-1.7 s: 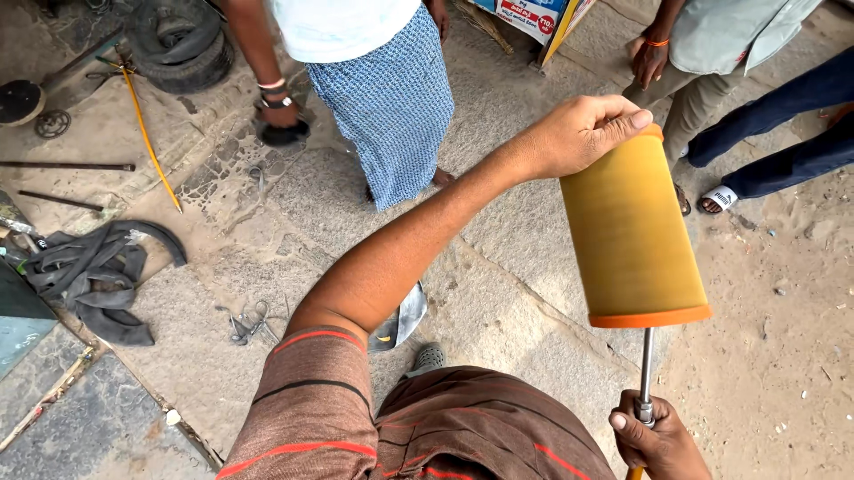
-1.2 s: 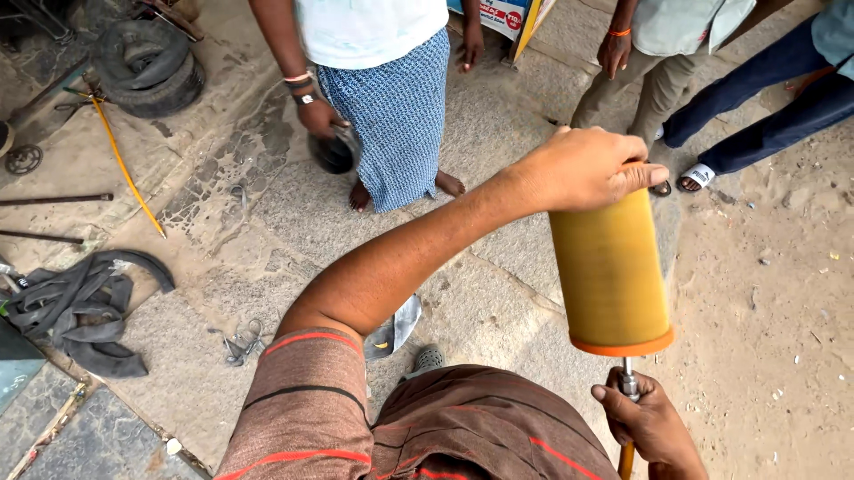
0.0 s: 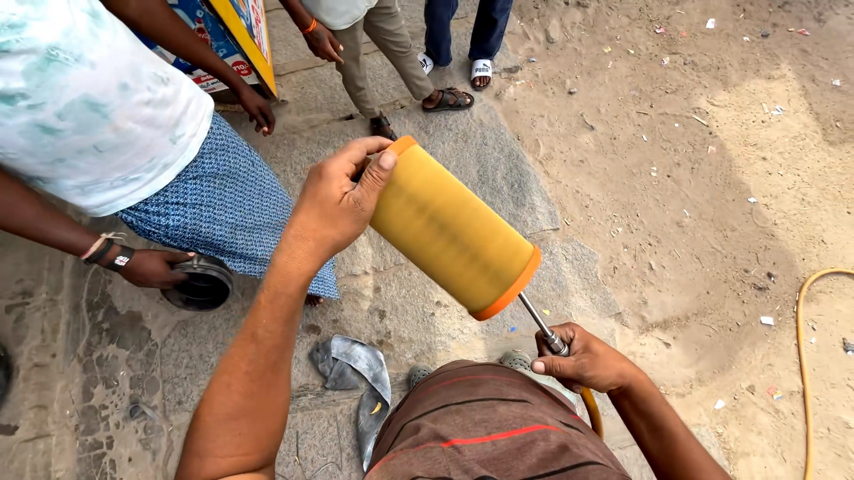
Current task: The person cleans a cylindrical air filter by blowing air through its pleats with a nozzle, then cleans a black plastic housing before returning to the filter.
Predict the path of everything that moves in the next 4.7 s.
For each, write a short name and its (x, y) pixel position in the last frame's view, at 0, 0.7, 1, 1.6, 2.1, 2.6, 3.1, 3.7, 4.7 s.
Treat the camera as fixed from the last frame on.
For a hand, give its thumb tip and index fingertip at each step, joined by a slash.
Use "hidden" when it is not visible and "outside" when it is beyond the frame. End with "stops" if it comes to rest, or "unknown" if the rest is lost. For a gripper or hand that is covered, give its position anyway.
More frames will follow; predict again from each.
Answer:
yellow cylindrical air filter with orange end caps: (451, 229) (469, 256) (456, 257) (425, 262) (412, 258) (429, 239) (475, 267) (515, 147) (725, 238)
metal air blow gun on a yellow hose: (554, 341) (580, 347) (547, 320) (553, 340) (539, 332) (558, 343) (555, 333) (570, 356) (693, 337)
left hand: (394, 156)/(390, 148) (426, 186)/(421, 171) (435, 184)/(427, 178) (389, 183)/(383, 189) (362, 169)/(362, 189) (342, 155)/(370, 139) (456, 195)/(449, 177) (517, 215)/(475, 138) (717, 140)/(702, 120)
right hand: (536, 369)/(560, 368) (559, 373)/(580, 364) (535, 344)/(557, 339) (537, 369)/(560, 356) (522, 363)/(545, 350) (542, 379)/(570, 364) (528, 355)/(554, 353) (555, 359)/(566, 359) (687, 342)/(674, 346)

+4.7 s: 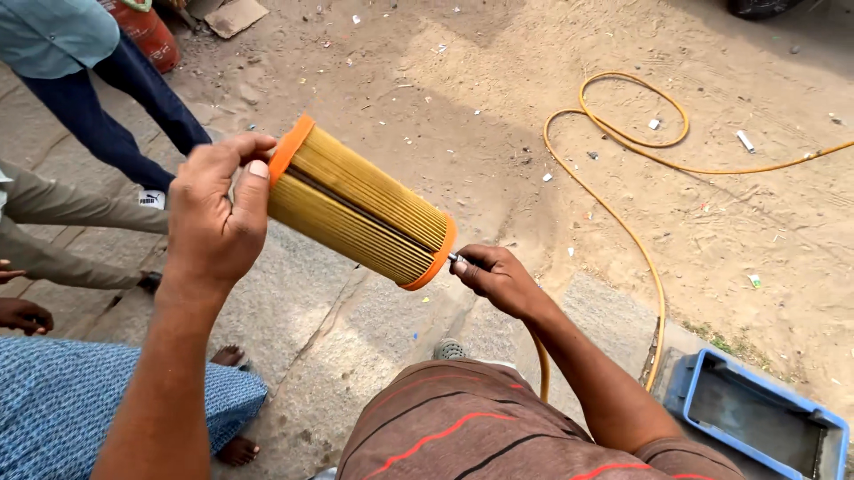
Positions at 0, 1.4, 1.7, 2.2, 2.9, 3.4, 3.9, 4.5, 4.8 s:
yellow cylindrical air filter with orange end caps: (360, 204) (297, 294) (333, 308) (390, 328) (381, 326) (378, 323) (385, 316) (383, 318) (375, 308)
metal air blow gun on a yellow hose: (458, 260) (403, 372) (462, 391) (492, 382) (486, 388) stops
left hand: (265, 153)/(261, 139) (274, 203)/(273, 199) (293, 210)/(298, 202) (353, 254)/(339, 237) (327, 247)/(326, 228) (330, 247)/(324, 224) (339, 242)/(332, 220) (335, 243)/(328, 220) (311, 226)/(322, 216)
right hand: (455, 267)/(456, 276) (398, 380)/(397, 392) (437, 402)/(453, 412) (472, 398)/(483, 398) (460, 400)/(479, 414) (454, 398)/(471, 412) (455, 397)/(472, 408) (453, 398)/(471, 411) (453, 403)/(471, 415)

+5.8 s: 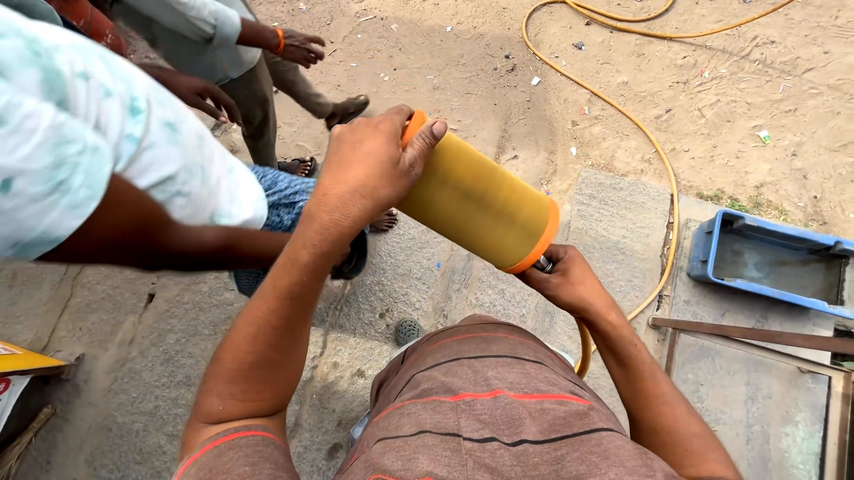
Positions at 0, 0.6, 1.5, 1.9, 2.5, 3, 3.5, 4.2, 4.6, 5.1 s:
yellow cylindrical air filter with orange end caps: (474, 199) (443, 174) (488, 220) (475, 223) (461, 190) (460, 212) (444, 214) (548, 183) (660, 107) (652, 25)
metal air blow gun on a yellow hose: (543, 264) (542, 267) (556, 279) (549, 275) (564, 297) (547, 315) (530, 334) (589, 277) (675, 232) (681, 184)
left hand: (442, 127)/(408, 131) (377, 90)/(385, 89) (454, 142)/(440, 148) (447, 139)/(438, 141) (407, 105)/(417, 115) (429, 123)/(428, 102) (416, 137)/(420, 115) (536, 113)/(524, 87) (645, 33)/(620, 26) outside
right hand: (515, 270)/(518, 270) (519, 281)/(537, 290) (537, 290)/(539, 289) (534, 290)/(546, 299) (542, 309)/(559, 320) (522, 325)/(543, 341) (501, 340)/(513, 356) (565, 284)/(573, 296) (651, 239)/(661, 251) (658, 186)/(663, 199)

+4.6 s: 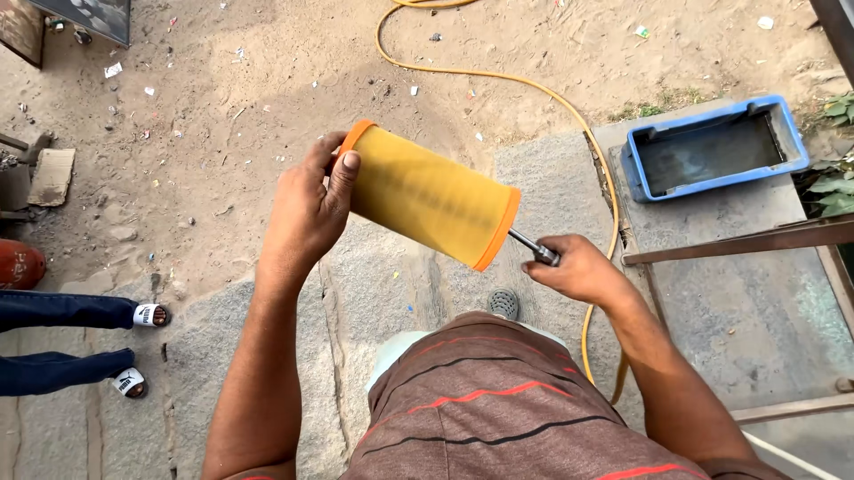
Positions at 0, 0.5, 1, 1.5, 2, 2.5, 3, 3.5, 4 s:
yellow cylindrical air filter with orange end caps: (427, 196) (393, 106) outside outside (390, 29) (396, 80) (372, 86) (352, 78) (398, 28)
metal air blow gun on a yellow hose: (544, 253) (533, 197) (476, 127) (435, 89) (536, 55) (529, 64) (502, 76) (456, 111) (476, 85)
left hand: (357, 156)/(348, 141) (300, 57)/(320, 48) outside outside outside/(392, 16) (368, 52)/(397, 71) (349, 58)/(377, 78) (328, 53)/(356, 75) outside/(401, 24)
right hand: (525, 272)/(542, 277) (512, 209)/(525, 217) (454, 143)/(464, 149) (411, 85)/(416, 85) (528, 49)/(546, 67) (501, 86)/(513, 93) (469, 94)/(478, 101) (445, 103)/(456, 106) (482, 57)/(493, 68)

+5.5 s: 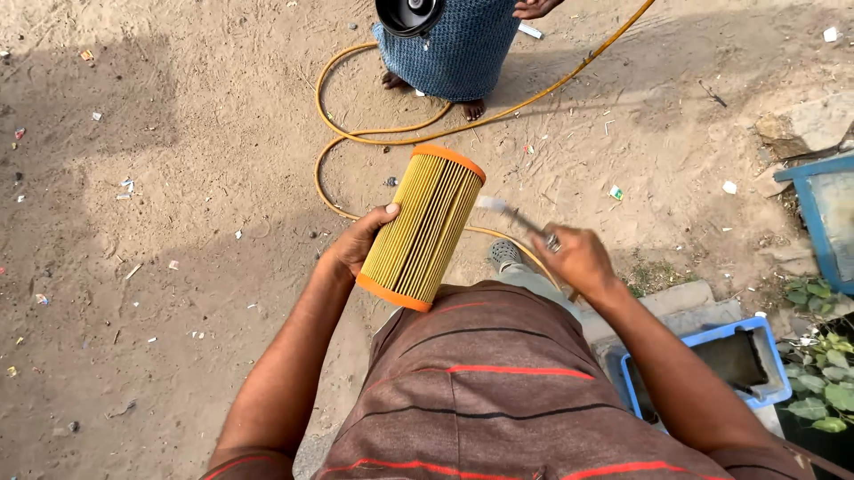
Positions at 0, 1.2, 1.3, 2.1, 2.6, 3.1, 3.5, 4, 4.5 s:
yellow cylindrical air filter with orange end caps: (422, 228) (461, 169) (453, 168) (460, 118) (476, 50) outside outside outside outside
metal air blow gun on a yellow hose: (550, 240) (572, 203) (534, 249) (568, 193) (600, 184) (600, 176) (605, 163) (560, 162) (536, 183)
round black plastic housing: (408, 9) (408, 9) (408, 9) (408, 9) (408, 9) (408, 9) (408, 9) (408, 9) outside
left hand: (391, 204)/(415, 214) (420, 171)/(442, 182) (417, 169)/(440, 180) (451, 176)/(468, 108) (479, 97)/(445, 65) outside/(492, 1) outside (419, 111)/(386, 102) (458, 164)/(451, 137)
right hand: (527, 246)/(530, 248) (542, 217)/(552, 219) (536, 224)/(545, 225) (557, 202)/(571, 210) (578, 193)/(591, 203) (578, 173)/(592, 190) (582, 158)/(595, 181) (539, 169)/(562, 180) (533, 184)/(554, 190)

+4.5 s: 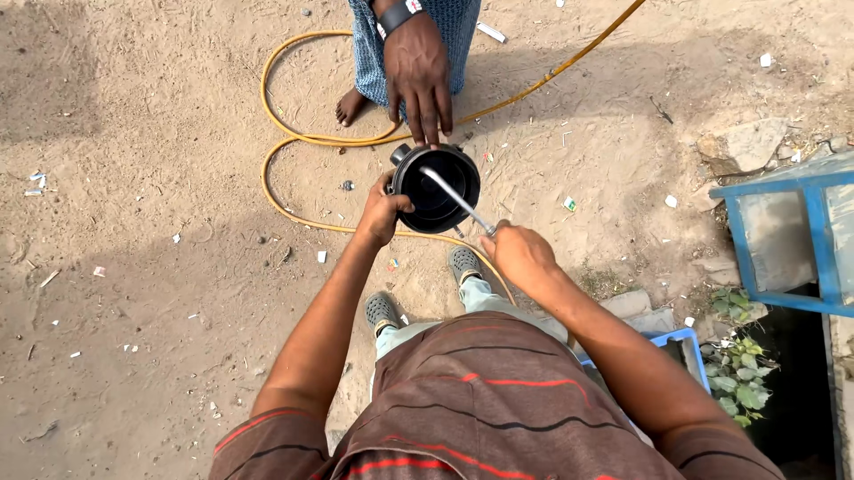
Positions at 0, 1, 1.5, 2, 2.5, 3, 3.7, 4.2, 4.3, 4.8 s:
metal air blow gun on a yellow hose: (491, 232) (476, 256) (510, 252) (494, 280) (485, 278) (476, 277) (528, 259) (520, 269) (530, 252) (490, 236)
round black plastic housing: (435, 188) (406, 241) (408, 230) (375, 200) (404, 215) (414, 236) (426, 241) (428, 241) (427, 231) (424, 175)
left hand: (411, 204)/(405, 170) (389, 222)/(372, 187) (382, 216)/(374, 182) (354, 195)/(337, 178) (376, 198)/(365, 174) (381, 216)/(376, 192) (391, 229)/(408, 190) (392, 227)/(416, 199) (396, 222)/(418, 186) (402, 151)/(383, 124)
right hand: (487, 235)/(509, 239) (467, 269)/(484, 266) (505, 259)/(522, 261) (491, 284)/(506, 282) (485, 279)/(496, 278) (482, 283)/(491, 282) (520, 274)/(536, 279) (513, 281)/(528, 285) (515, 272)/(527, 277) (488, 238)/(503, 246)

